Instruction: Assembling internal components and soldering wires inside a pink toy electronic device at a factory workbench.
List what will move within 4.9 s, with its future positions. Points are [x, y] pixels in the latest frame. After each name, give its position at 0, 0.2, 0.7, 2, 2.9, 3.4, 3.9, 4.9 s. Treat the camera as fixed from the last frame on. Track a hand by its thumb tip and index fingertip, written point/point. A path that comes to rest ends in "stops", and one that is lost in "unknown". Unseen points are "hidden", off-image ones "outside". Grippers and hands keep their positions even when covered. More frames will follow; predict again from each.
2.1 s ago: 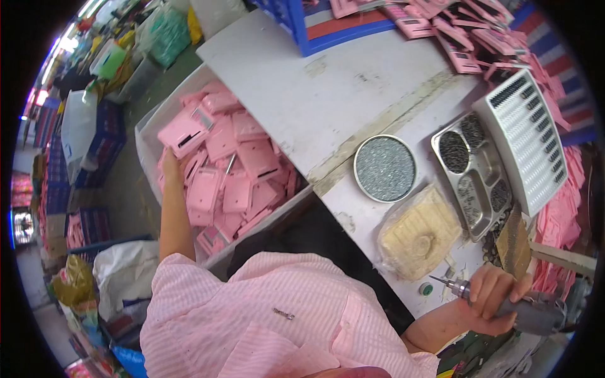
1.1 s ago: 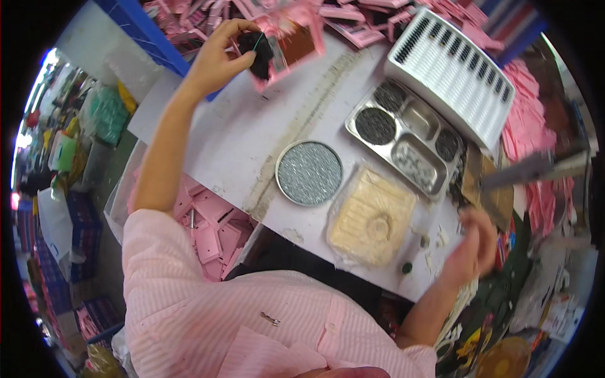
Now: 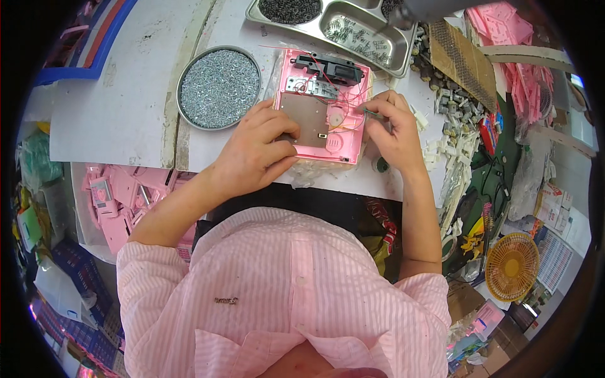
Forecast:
small round speaker: hidden hidden hidden hidden [384, 113] [343, 142] stops
white plastic latch: hidden hidden hidden hidden hidden hidden [427, 114] [376, 147]
left hand: [290, 161]/[289, 153] [298, 162]/[292, 155] [319, 187]/[335, 178] [279, 167]/[282, 157] [277, 164]/[278, 156] [280, 163]/[283, 153] [321, 89]/[317, 79] [341, 126]/[354, 138]
right hand: [365, 124]/[365, 113] [345, 111]/[357, 108] [334, 192]/[340, 166] outside [390, 117]/[393, 109] [342, 152]/[353, 149] [426, 113]/[434, 110] [376, 163]/[384, 142]

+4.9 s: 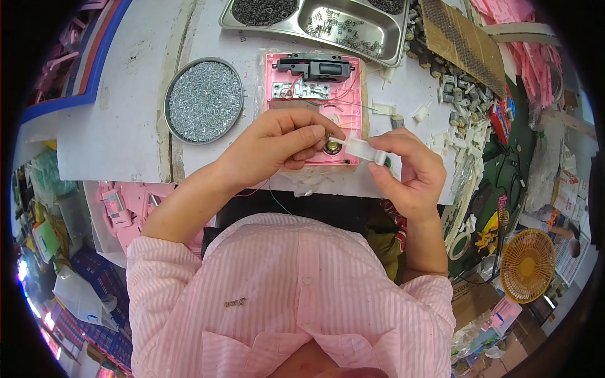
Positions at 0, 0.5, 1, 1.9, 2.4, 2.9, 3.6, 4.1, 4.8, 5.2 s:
white plastic latch: [362, 149] [363, 163] [422, 152] [345, 122] [338, 119] [340, 120] stops
small gray motor: hidden hidden hidden hidden hidden [426, 97] [435, 146] [440, 167] [386, 164] [382, 162]
left hand: [323, 130]/[341, 140] [340, 148]/[344, 157] [346, 133]/[342, 123] [304, 135]/[309, 128] [312, 146]/[321, 135] [343, 131]/[345, 107] [449, 88]/[441, 81] [446, 34]/[438, 28] [341, 151]/[349, 144] [335, 175]/[342, 156]
right hand: [368, 166]/[372, 143] [371, 173]/[369, 152] [421, 166]/[424, 143] [364, 129]/[357, 113] [357, 138]/[351, 118] [419, 106]/[426, 93] [442, 164]/[441, 140] [437, 180]/[440, 149] [383, 171]/[383, 150] [378, 177]/[381, 141]

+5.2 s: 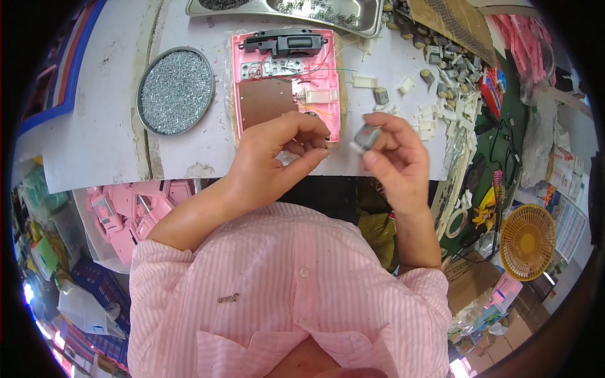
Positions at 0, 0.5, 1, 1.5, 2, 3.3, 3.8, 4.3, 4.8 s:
small gray motor: [367, 137] [340, 144] [333, 156] [345, 137] [360, 109] hidden [317, 69] [327, 65] [327, 65]
left hand: [317, 154]/[322, 133] [317, 156]/[319, 127] [308, 159]/[307, 147] [313, 121]/[312, 105] [276, 86]/[276, 76] [291, 86]/[294, 68] [276, 79]/[273, 54] [306, 79]/[315, 74] [308, 80]/[310, 74]
right hand: [363, 152]/[364, 115] [333, 158]/[340, 118] [330, 168]/[336, 148] [345, 149]/[351, 129] [352, 117]/[362, 100] [311, 81]/[314, 73] [323, 83]/[327, 77] [397, 107]/[405, 94] [498, 217]/[490, 217]

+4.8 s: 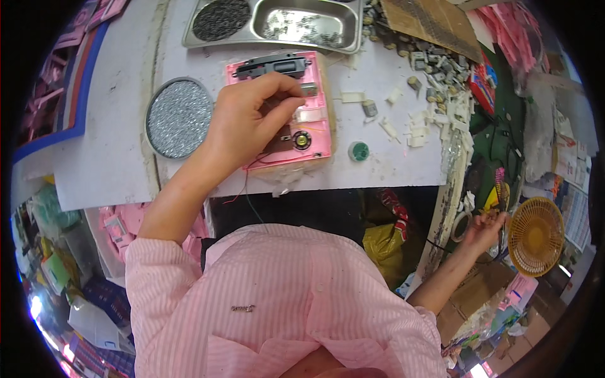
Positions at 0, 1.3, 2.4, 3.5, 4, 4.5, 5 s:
black soldering iron: [500, 213] [393, 135] [391, 133] [386, 131] [385, 141] [402, 133] [334, 75]
left hand: [296, 101]/[297, 95] [301, 98]/[299, 90] [299, 100]/[298, 90] [306, 90]/[302, 86] [308, 91]/[302, 84] [243, 111]/[240, 103] [286, 94]/[283, 89]
right hand: [504, 213]/[496, 215] [370, 129]/[384, 119] [369, 126]/[382, 116] [360, 125]/[374, 114] [363, 131]/[379, 120] [383, 126]/[402, 114] [299, 83]/[308, 43]

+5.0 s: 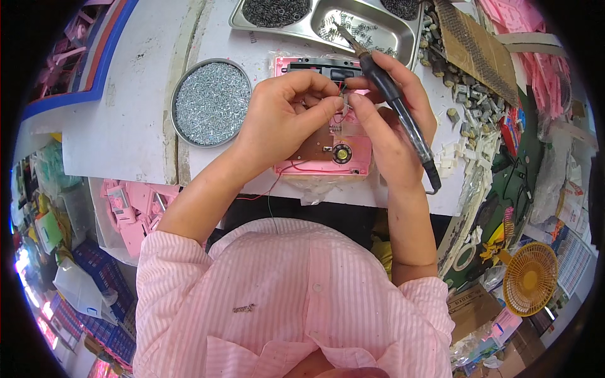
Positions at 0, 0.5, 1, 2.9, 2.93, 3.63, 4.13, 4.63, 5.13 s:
black soldering iron: [393, 98] [421, 127] [407, 154] [411, 148] [414, 149] [456, 180] [457, 181] [439, 199] [434, 184]
left hand: [336, 103]/[333, 97] [322, 93]/[312, 88] [320, 91]/[311, 86] [324, 88]/[313, 85] [324, 88]/[313, 85] [351, 151]/[353, 144] [352, 147]/[354, 139] [344, 143]/[342, 138] [343, 142]/[342, 137]
right hand: [356, 97]/[373, 58] [385, 117]/[403, 88] [377, 143]/[395, 124] [386, 140]/[396, 123] [389, 142]/[400, 125] [439, 169]/[455, 155] [442, 171]/[459, 160] [420, 190]/[436, 176] [411, 183]/[430, 159]

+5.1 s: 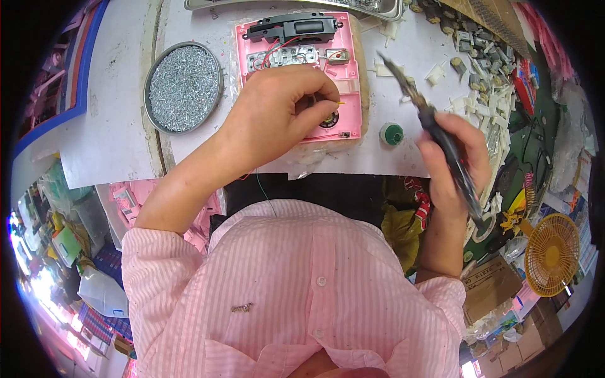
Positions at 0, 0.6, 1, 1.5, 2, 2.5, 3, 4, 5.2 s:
black soldering iron: [443, 145] [380, 96] [445, 161] [419, 161] [437, 159] [424, 162] [429, 156] [461, 156] [527, 261]
left hand: [328, 103]/[327, 98] [326, 103]/[323, 99] [322, 102]/[322, 95] [320, 102]/[320, 95] [321, 107]/[322, 99] [324, 110]/[327, 103] [320, 114]/[329, 103] [270, 69]/[258, 46] [262, 49]/[259, 42]
right hand: [415, 144]/[435, 114] [347, 105]/[364, 58] [423, 151]/[432, 132] [393, 153]/[398, 134] [418, 153]/[425, 133] [402, 157]/[407, 137] [408, 146]/[415, 128] [444, 144]/[450, 126] [534, 247]/[535, 247]

